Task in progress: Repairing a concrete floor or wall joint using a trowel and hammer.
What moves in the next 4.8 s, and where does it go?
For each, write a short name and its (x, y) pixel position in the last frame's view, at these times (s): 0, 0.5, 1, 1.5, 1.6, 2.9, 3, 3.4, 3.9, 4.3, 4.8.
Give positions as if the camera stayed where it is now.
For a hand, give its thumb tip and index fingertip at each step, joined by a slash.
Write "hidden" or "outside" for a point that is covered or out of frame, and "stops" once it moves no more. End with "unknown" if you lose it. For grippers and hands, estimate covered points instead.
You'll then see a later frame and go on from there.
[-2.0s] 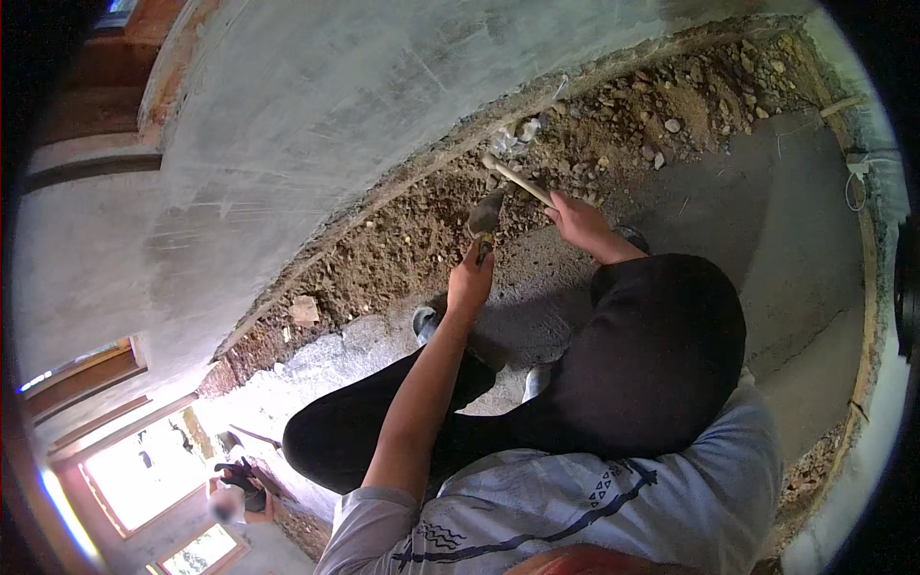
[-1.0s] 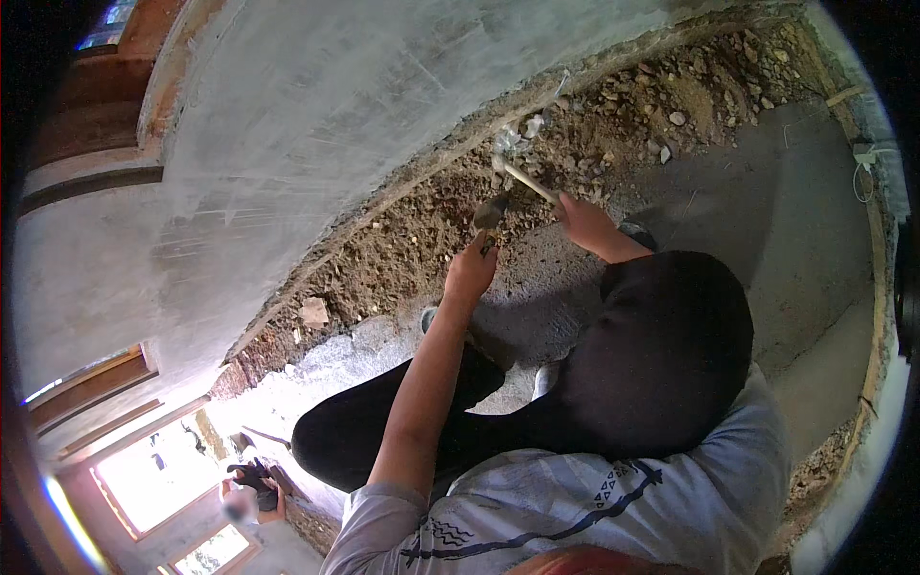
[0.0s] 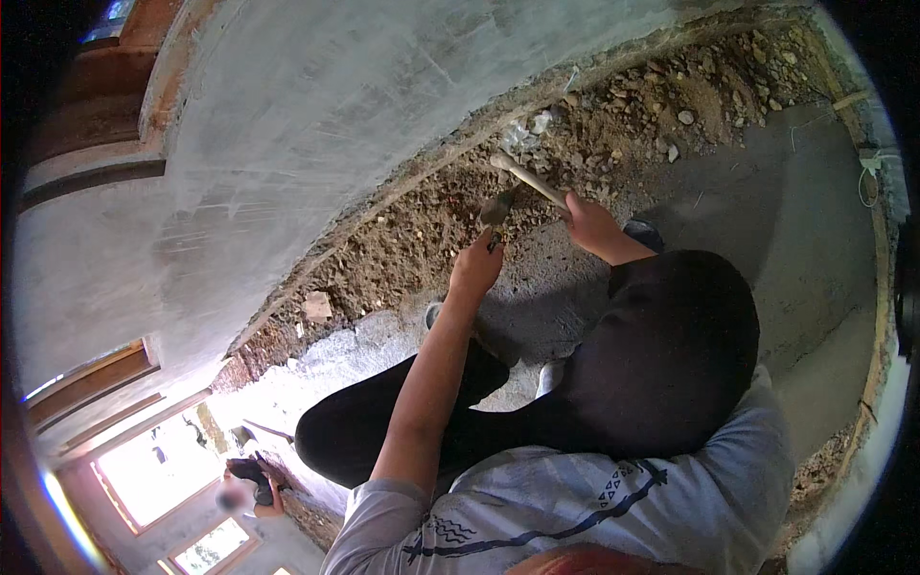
hammer with wooden handle: (532, 180) (540, 187) (528, 179) (541, 189) (521, 179) (513, 187) (532, 191) (548, 195) (533, 184) (538, 189) (570, 184)
left hand: (500, 246)/(485, 227) (499, 244)/(487, 230) (499, 250)/(490, 232) (508, 253)/(502, 238) (498, 256)/(491, 242) (500, 256)/(492, 240) stops
right hand: (563, 214)/(567, 203) (567, 214)/(574, 205) (562, 216)/(566, 201) (575, 215)/(578, 203) (559, 216)/(562, 205) (554, 218)/(557, 208) (564, 215)/(567, 207) (577, 216)/(579, 204) (567, 214)/(572, 209) (570, 213)/(575, 205) (600, 210)/(606, 206)

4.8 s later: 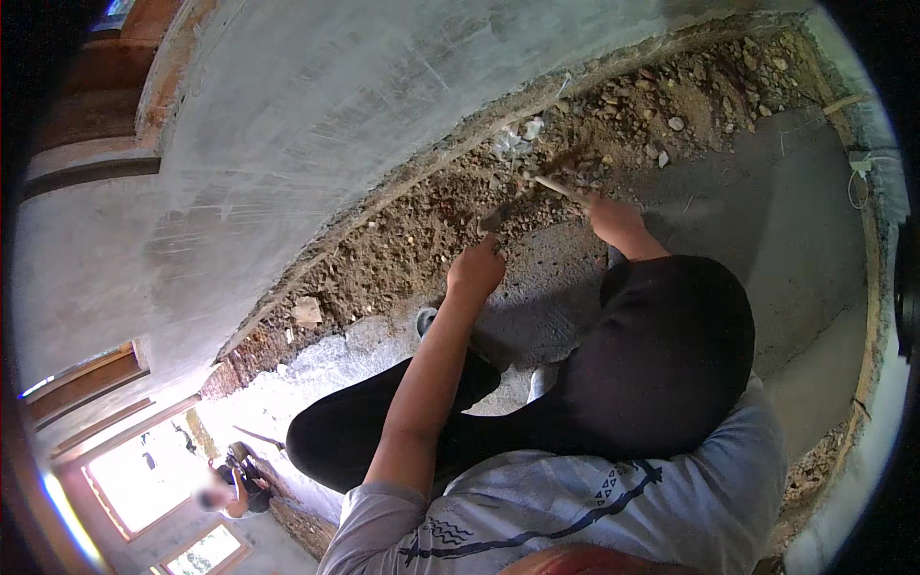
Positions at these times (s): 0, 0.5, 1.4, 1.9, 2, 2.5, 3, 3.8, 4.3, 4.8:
pointed metal trowel: (492, 226) (489, 226) (493, 228) (492, 207) (510, 195) (478, 226) (393, 265) (459, 235) (462, 231) (466, 222)
hammer with wooden handle: (562, 188) (542, 185) (558, 193) (692, 168) (679, 158) (646, 165) (643, 165) (532, 206) (517, 181) (544, 178)
left hand: (497, 257)/(488, 239) (494, 259)/(485, 240) (496, 261)/(490, 244) (495, 242)/(486, 222) (512, 241)/(501, 215) (487, 268)/(472, 244) (420, 281)/(401, 277) (475, 282)/(457, 255) (484, 279)/(463, 250) (486, 274)/(465, 242)
right hand: (591, 214)/(597, 210) (575, 218)/(583, 207) (588, 222)/(594, 213) (683, 201)/(697, 183) (674, 205)/(689, 186) (643, 201)/(652, 168) (645, 206)/(653, 173) (575, 231)/(555, 211) (567, 196)/(538, 183) (581, 203)/(563, 181)

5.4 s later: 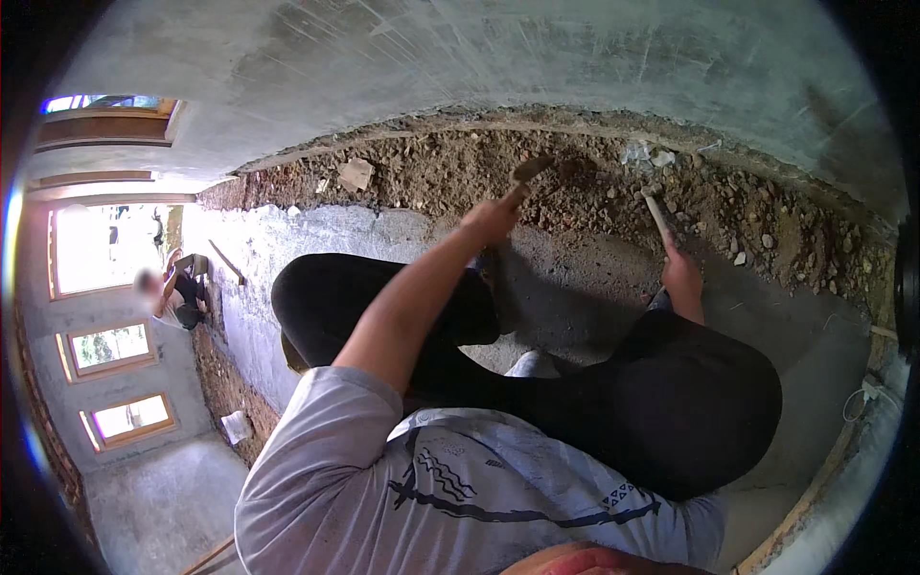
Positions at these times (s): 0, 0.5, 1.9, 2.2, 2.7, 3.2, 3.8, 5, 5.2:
pointed metal trowel: (526, 174) (404, 153) (454, 178) (427, 177) (443, 183) (419, 190) (437, 184) (378, 174) (393, 170)
hammer with wooden handle: (658, 218) (713, 235) (620, 230) stops
left hand: (514, 216)/(520, 191) (383, 187)/(394, 162) (452, 208)/(450, 211) (429, 205)/(426, 209) (438, 211)/(439, 220) (430, 214)/(428, 214) (432, 202)/(440, 207) (391, 190)/(392, 197) (405, 187)/(400, 191)
right hand: (668, 264)/(670, 234) (724, 285)/(733, 252) (621, 272)/(627, 237) (614, 271)/(621, 237) stops

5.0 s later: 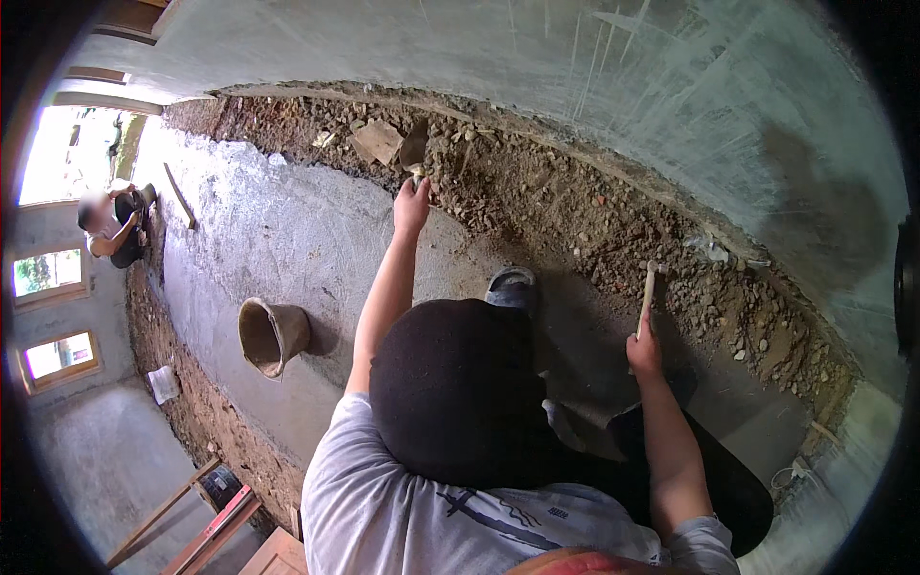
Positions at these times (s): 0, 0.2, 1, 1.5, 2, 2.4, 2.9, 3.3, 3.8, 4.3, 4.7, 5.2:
pointed metal trowel: (414, 152) (433, 154) (428, 174) (491, 245) stops
hammer with wooden handle: (647, 296) (653, 296) (609, 268) (423, 69) (473, 143) (486, 137) (435, 89) (496, 143) (519, 138) (506, 132) (456, 131) (481, 142)
left hand: (427, 179)/(421, 184) (444, 180)/(432, 180) (441, 206)/(430, 208) (506, 285)/(500, 274) (508, 293)/(497, 275) stops
right hand: (635, 335)/(652, 304) (639, 334)/(656, 302) (620, 305)/(629, 283) (467, 119)/(469, 87) (502, 165)/(502, 152) (519, 164)/(515, 143) (481, 125)/(473, 96) (528, 163)/(521, 149) (547, 161)/(541, 142) (532, 149)/(522, 129) (503, 153)/(489, 130) (521, 158)/(507, 142)

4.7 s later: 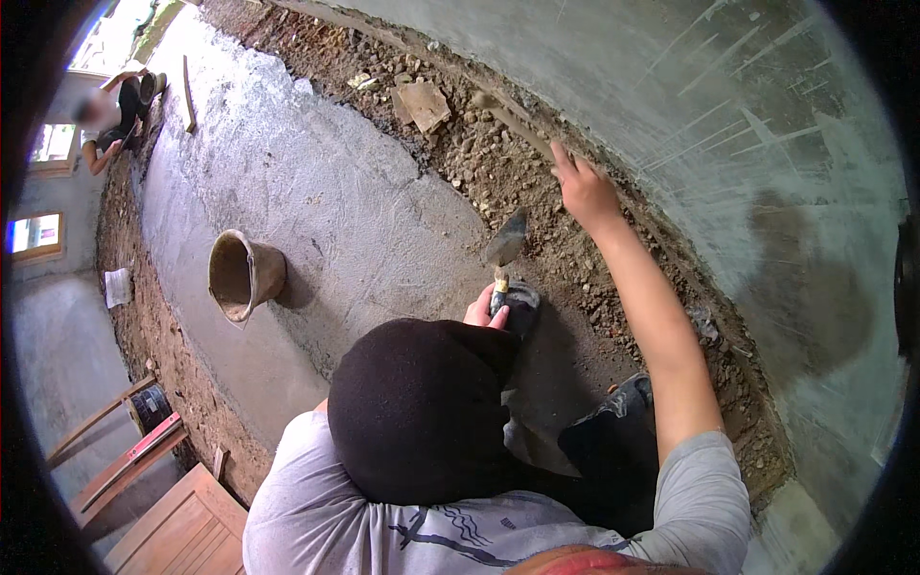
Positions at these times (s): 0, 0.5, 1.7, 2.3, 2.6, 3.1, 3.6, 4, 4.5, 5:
pointed metal trowel: (505, 250) (510, 247) (502, 248) (509, 238) (536, 231) (553, 203) (561, 209) (545, 215) (528, 241) (521, 238)
hammer with wooden handle: (520, 128) (538, 147) (559, 174) (688, 352) (689, 460) (708, 457) (703, 455) (706, 434) (607, 277) (592, 260)
left hand: (504, 307)/(497, 284) (508, 308)/(502, 286) (502, 307)/(493, 284) (511, 289)/(504, 271) (520, 271)/(518, 263) (527, 242)/(526, 219) (535, 236)/(530, 225) (523, 248)/(518, 239) (520, 278)/(512, 274) (511, 277)/(499, 267)
right hand: (559, 170)/(555, 142) (572, 180)/(564, 158) (577, 208)/(579, 188) (712, 403)/(698, 375) (689, 515)/(694, 490) (692, 514)/(711, 490) (691, 507)/(705, 484) (693, 486)/(712, 460) (602, 319)/(618, 295) (585, 310)/(604, 289)

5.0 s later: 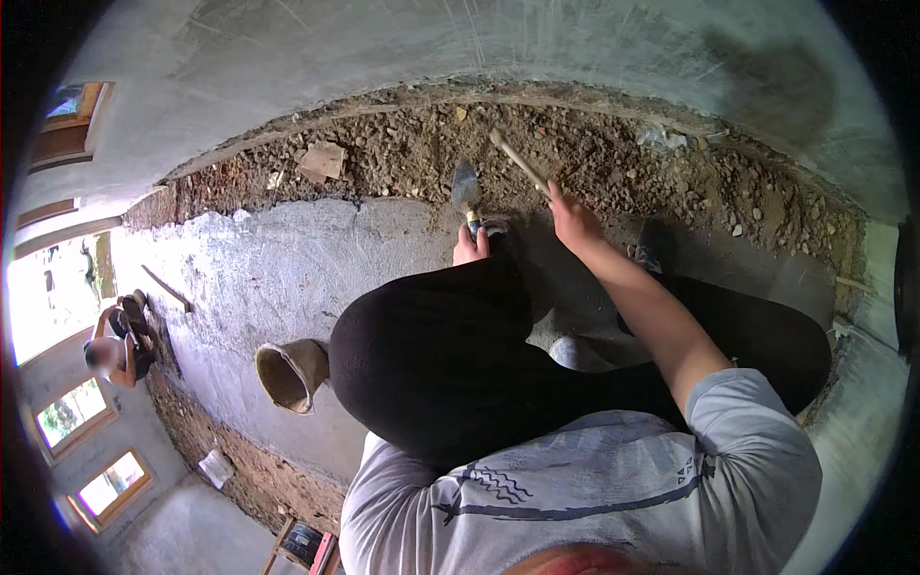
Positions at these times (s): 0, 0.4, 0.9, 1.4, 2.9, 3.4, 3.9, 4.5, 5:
hammer with wooden handle: (525, 167) (532, 134) (591, 160) (575, 130) (586, 156) (543, 205) (561, 157) (569, 166) (564, 143)
right hand: (552, 207)/(553, 180) (557, 179)/(559, 149) (600, 198)/(604, 173) (591, 181)/(591, 153) (605, 187)/(605, 161) (577, 232)/(567, 206) (588, 203)/(586, 174) (591, 207)/(589, 179) (584, 198)/(584, 169)

